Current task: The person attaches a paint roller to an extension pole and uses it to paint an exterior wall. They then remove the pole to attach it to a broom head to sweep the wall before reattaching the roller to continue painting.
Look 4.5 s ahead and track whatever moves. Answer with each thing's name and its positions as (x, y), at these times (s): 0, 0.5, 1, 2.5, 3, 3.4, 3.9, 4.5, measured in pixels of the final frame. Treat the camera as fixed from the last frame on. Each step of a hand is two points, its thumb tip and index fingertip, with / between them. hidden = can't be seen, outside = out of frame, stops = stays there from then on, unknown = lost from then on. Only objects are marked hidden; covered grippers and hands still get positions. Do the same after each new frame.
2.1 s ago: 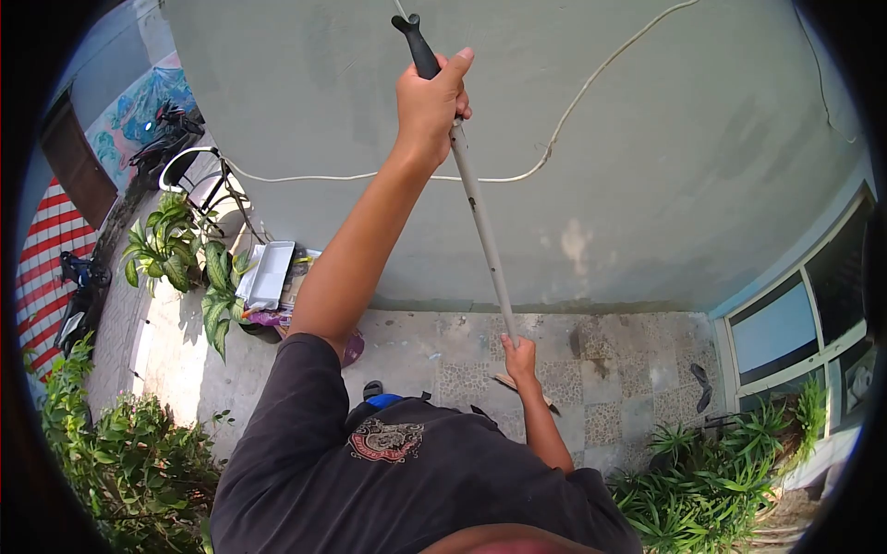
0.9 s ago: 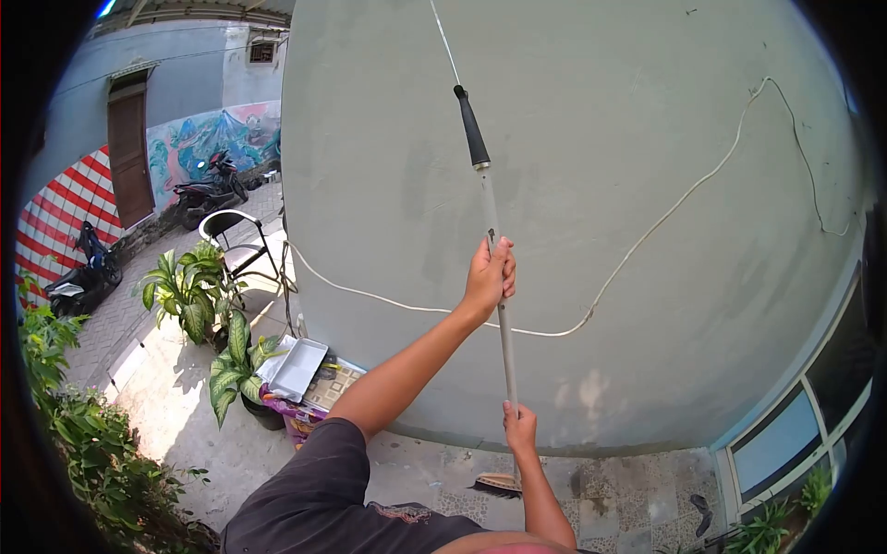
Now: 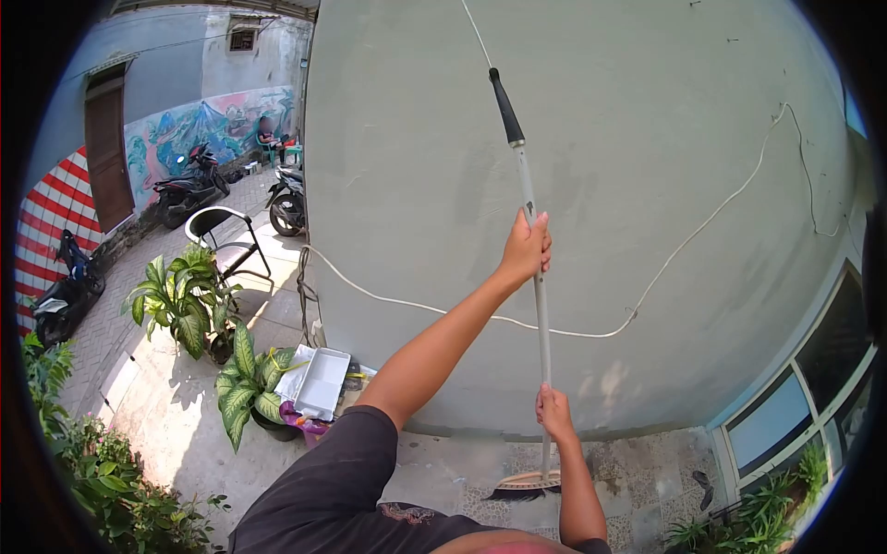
paint roller with black handle: (502, 100) (520, 183) (525, 153) (556, 165) (529, 238) (512, 257) (524, 251) (538, 250)
broom with gray pole: (542, 321) (551, 380) (553, 346) (585, 371) (587, 400) (579, 413) (589, 410) (579, 410)
left hand: (547, 214)/(540, 224) (562, 298)/(555, 304) (541, 178)/(530, 187) (593, 169)/(585, 193) (553, 179)/(541, 196) (524, 195)/(514, 212) (529, 179)/(527, 197) (569, 189)/(555, 216)
right hand: (545, 384)/(540, 405) (549, 432)/(546, 450) (564, 408)/(563, 426) (570, 438)/(566, 453) (581, 457)/(586, 462) (576, 464)/(582, 471) (583, 457)/(585, 464) (563, 464)/(562, 473)

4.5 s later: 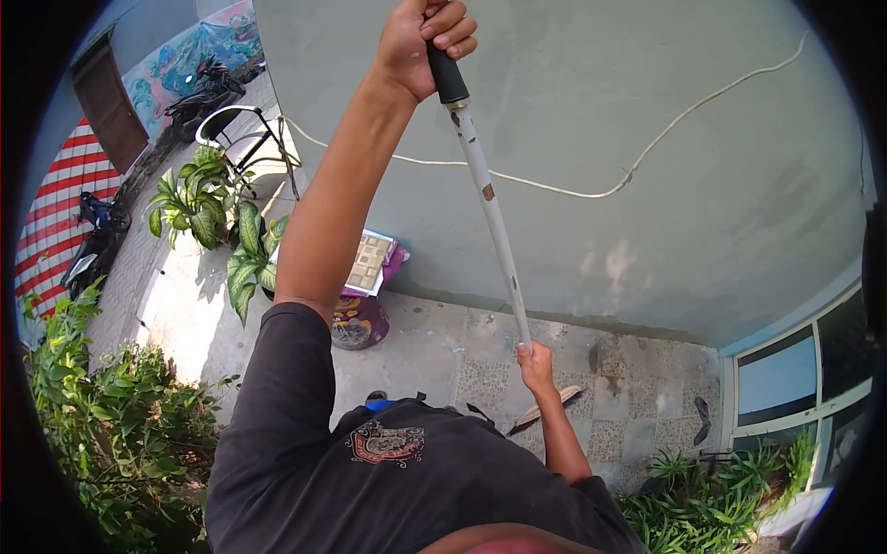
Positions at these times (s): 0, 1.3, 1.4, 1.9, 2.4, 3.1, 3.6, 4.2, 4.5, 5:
paint roller with black handle: (443, 66) (488, 18) outside hidden hidden (732, 31) (726, 64) (812, 71) hidden hidden
broom with gray pole: (507, 270) (538, 255) (551, 204) (560, 205) (586, 190) (674, 264) (665, 283) (725, 292) (761, 266) (795, 241)
left hand: outside/(419, 15) (529, 163)/(541, 177) (528, 84)/(541, 101) (531, 56)/(544, 72) (567, 40)/(582, 58) (643, 242)/(651, 231) (619, 240)/(625, 241) (618, 257)/(621, 261) (614, 247)/(620, 252) (568, 227)/(576, 233)
right hand: (517, 343)/(520, 355) (547, 316)/(533, 340) (563, 259)/(551, 284) (557, 279)/(563, 297) (576, 300)/(577, 311) (623, 358)/(606, 372) (612, 372)/(594, 384) (683, 356)/(657, 373) (734, 315)/(706, 337) (783, 274)/(755, 301)

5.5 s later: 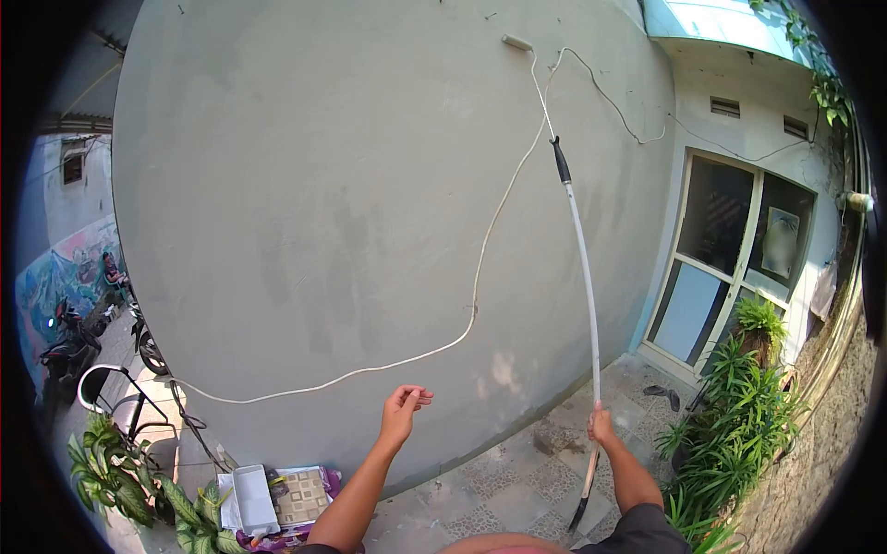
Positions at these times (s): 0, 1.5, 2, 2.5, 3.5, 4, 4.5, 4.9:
paint roller with black handle: (559, 155) (553, 118) (536, 119) (450, 182) (366, 189) (365, 184) (373, 220) (341, 139)
broom with gray pole: (595, 346) (579, 306) (567, 332) (536, 378) (488, 366) (485, 368) (479, 377) (465, 323)
left hand: (416, 390)/(423, 390) (467, 382)/(472, 382) (531, 222)/(516, 212) (486, 184)/(485, 203) (395, 197)/(393, 209) (439, 261)/(438, 278) (446, 292)/(447, 305) (412, 215)/(412, 232)
right hand: (599, 399)/(593, 423) (583, 368)/(576, 388) (573, 413)/(567, 429) (554, 467)/(555, 478) (544, 461)/(552, 474) (533, 453)/(540, 465) (536, 465)/(543, 478) (526, 421)/(532, 430)

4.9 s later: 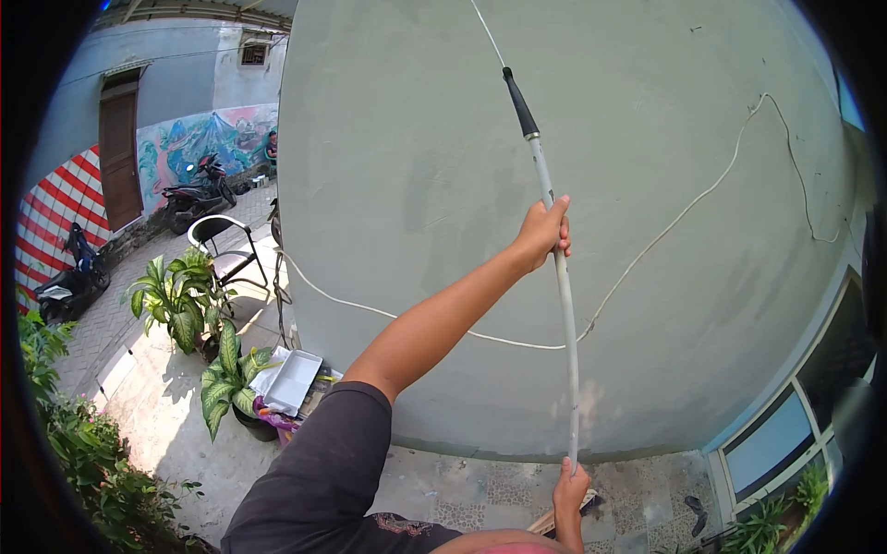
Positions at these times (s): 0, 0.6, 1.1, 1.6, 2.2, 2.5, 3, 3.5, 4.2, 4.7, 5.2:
paint roller with black handle: (517, 97) (529, 72) (544, 119) (502, 190) (494, 224) (489, 166) (499, 192) (563, 130) (596, 139) (624, 22) outside
broom with gray pole: (570, 332) (585, 326) (573, 358) (549, 392) (534, 415) (541, 372) (542, 391) (581, 368) (586, 366) (620, 259) (637, 236)
left hand: (566, 198)/(559, 216) (577, 172)/(574, 188) (581, 231)/(575, 244) (547, 297)/(542, 310) (530, 324)/(528, 339) (534, 268)/(532, 283) (540, 296)/(537, 310) (594, 235)/(588, 252) (615, 245)/(609, 257) (640, 274)/(631, 261) (633, 225)/(615, 192)
right hand: (566, 460)/(565, 472) (576, 447)/(573, 462) (555, 479)/(550, 489) (553, 498)/(554, 504) (542, 515)/(539, 530) (549, 483)/(546, 497) (542, 492)/(543, 507) (560, 463)/(557, 481) (548, 465)/(544, 479) (573, 394)/(565, 415) (606, 336)/(633, 303)

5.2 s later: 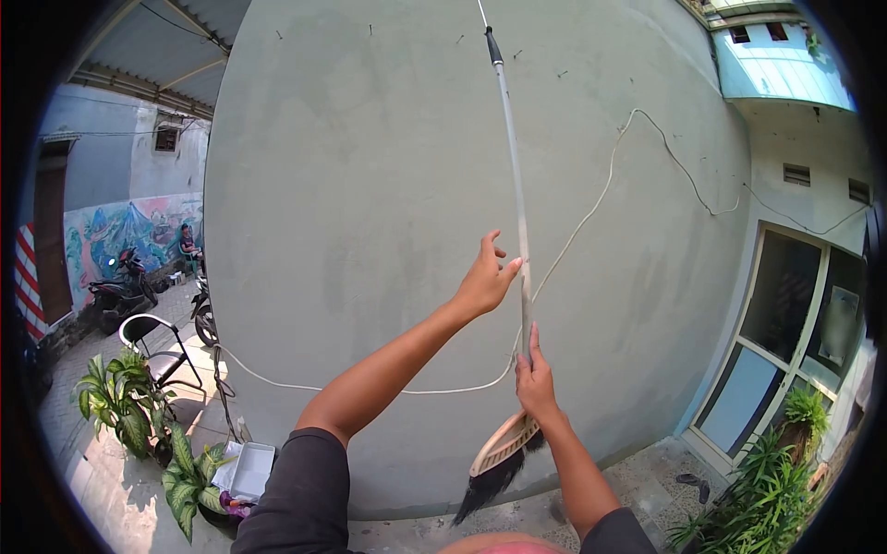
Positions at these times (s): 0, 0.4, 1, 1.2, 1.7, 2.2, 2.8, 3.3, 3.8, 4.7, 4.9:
paint roller with black handle: (492, 44) (460, 32) (450, 77) (447, 92) (440, 130) (441, 249) (399, 380) (211, 433) (178, 419) (205, 427) (210, 430)
broom with gray pole: (525, 270) (491, 249) (460, 168) (429, 269) (453, 355) (467, 421) (451, 473) (339, 512) (261, 517) (320, 530) (336, 532)
left hand: (516, 262)/(498, 240) (437, 238)/(428, 222) (357, 261)/(362, 258) (365, 300)/(367, 293) (448, 330)/(440, 319) (468, 376)/(467, 382) (414, 406)/(414, 371) (208, 417)/(217, 437) (181, 410)/(180, 429) (216, 419)/(214, 434) (221, 424)/(222, 438)
right hand: (520, 357)/(536, 324) (487, 336)/(503, 304) (463, 233)/(478, 196) (422, 352)/(439, 320) (442, 451)/(454, 437) (468, 476)/(470, 479) (466, 506)/(477, 516) (403, 528)/(412, 534) (295, 546)/(311, 552) (320, 544)/(322, 547) (335, 544)/(329, 534)

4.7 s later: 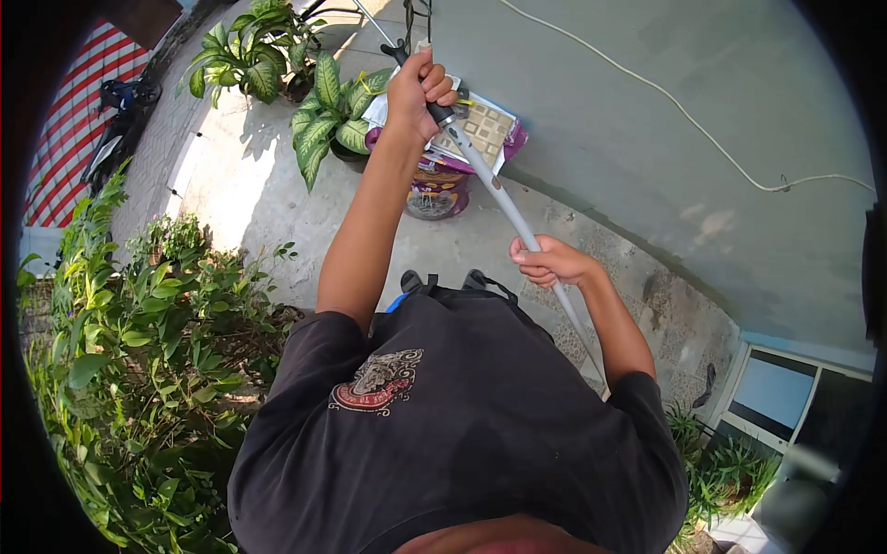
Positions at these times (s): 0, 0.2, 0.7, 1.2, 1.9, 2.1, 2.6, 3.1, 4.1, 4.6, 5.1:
paint roller with black handle: (405, 60) (413, 66) (444, 68) (394, 80) (392, 103) (378, 110) (316, 128) (167, 168) (186, 124) (182, 106) (192, 68)
broom with gray pole: (528, 238) (532, 235) (575, 234) (604, 235) (597, 230) (598, 227) (624, 215) (480, 184) (312, 112) (338, 27) outside
left hand: (428, 49)/(421, 72) (439, 56)/(435, 78) (473, 55)/(473, 79) (423, 57)/(413, 76) (409, 73)/(396, 95) (392, 79)/(380, 100) (311, 96)/(302, 120) (163, 108)/(147, 144) (198, 109)/(192, 124) (191, 98)/(191, 111) (202, 61)/(201, 71)
right hand: (519, 259)/(517, 262) (524, 251)/(520, 233) (565, 242)/(568, 249) (599, 233)/(602, 221) (589, 227)/(590, 214) (585, 220)/(586, 212) (640, 181)/(639, 180) (517, 141)/(514, 139) (340, 58)/(332, 79) outside outside

